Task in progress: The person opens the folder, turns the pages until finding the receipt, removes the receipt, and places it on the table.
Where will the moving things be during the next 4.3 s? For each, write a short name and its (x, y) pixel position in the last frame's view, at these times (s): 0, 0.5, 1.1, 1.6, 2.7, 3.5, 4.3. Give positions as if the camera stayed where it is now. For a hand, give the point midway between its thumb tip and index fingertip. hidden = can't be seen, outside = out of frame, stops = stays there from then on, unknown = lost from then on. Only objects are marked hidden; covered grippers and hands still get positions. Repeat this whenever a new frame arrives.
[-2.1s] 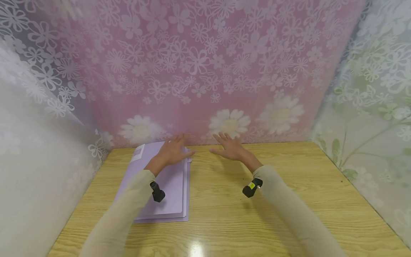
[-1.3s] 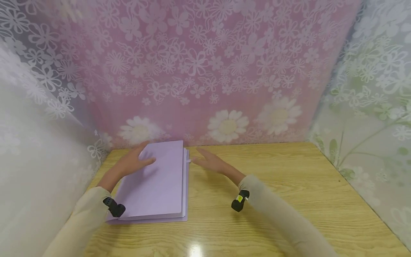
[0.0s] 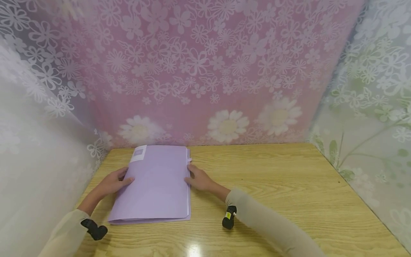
purple folder: (156, 182) (166, 180) (193, 178) (203, 179) (203, 179) (203, 179) (210, 177)
left hand: (136, 173) (146, 169) (172, 169) (182, 172) (185, 174) (211, 200) (218, 179)
right hand: (191, 170) (200, 169) (223, 166) (233, 170) (236, 176) (237, 178) (245, 178)

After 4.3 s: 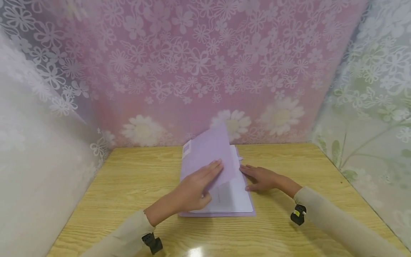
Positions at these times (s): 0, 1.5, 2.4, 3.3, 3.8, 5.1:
purple folder: (212, 176) (183, 180) (192, 178) stops
white printed sheet: (230, 193) (230, 193) (230, 193) (230, 193) (230, 193) (224, 172)
left hand: (219, 178) (136, 184) unknown
right hand: (247, 178) (247, 178) (254, 173) (249, 165) (245, 152) (243, 146)

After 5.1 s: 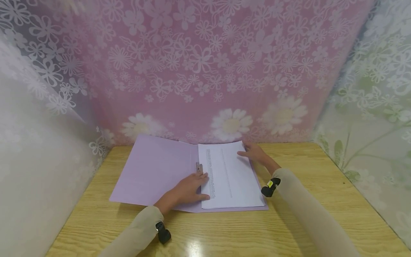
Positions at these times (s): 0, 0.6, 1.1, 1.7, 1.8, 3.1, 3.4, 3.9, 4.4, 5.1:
white printed sheet: (228, 174) (229, 173) (230, 172) (228, 171) (228, 171) (193, 171) (186, 175) stops
right hand: (244, 146) (245, 141) (244, 144) (240, 157) (238, 159) (219, 181) (219, 185) (220, 186) (227, 169) (242, 145)

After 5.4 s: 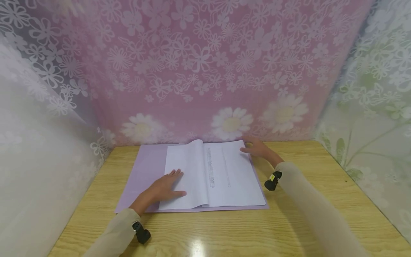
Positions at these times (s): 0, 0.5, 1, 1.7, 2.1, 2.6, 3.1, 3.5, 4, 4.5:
white printed sheet: (231, 174) (231, 174) (232, 173) (231, 170) (227, 171) (220, 168) (205, 171) (197, 173) (190, 175) (186, 175)
right hand: (245, 143) (244, 144) (245, 142) (246, 146) (243, 160) (231, 173) (222, 180) (216, 182) (206, 183) (199, 183)

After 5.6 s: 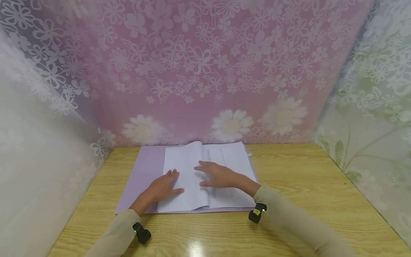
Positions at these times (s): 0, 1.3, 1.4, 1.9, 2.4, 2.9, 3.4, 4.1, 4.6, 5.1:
white printed sheet: (231, 173) (230, 175) (230, 175) (230, 175) (231, 174) (231, 173) (231, 174) (230, 170) (219, 171) (215, 170)
right hand: (202, 176) (245, 147) (244, 147) (244, 148) (245, 145) (247, 146) (244, 145) (243, 152) (230, 162) (225, 171)

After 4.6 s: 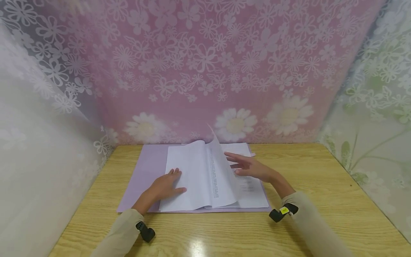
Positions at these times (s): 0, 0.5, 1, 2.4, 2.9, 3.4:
white printed sheet: (222, 171) (218, 170) (207, 174) (189, 174) (186, 176) (186, 176)
right hand: (234, 162) (228, 171) (221, 175) (205, 182) (202, 186) (202, 186)

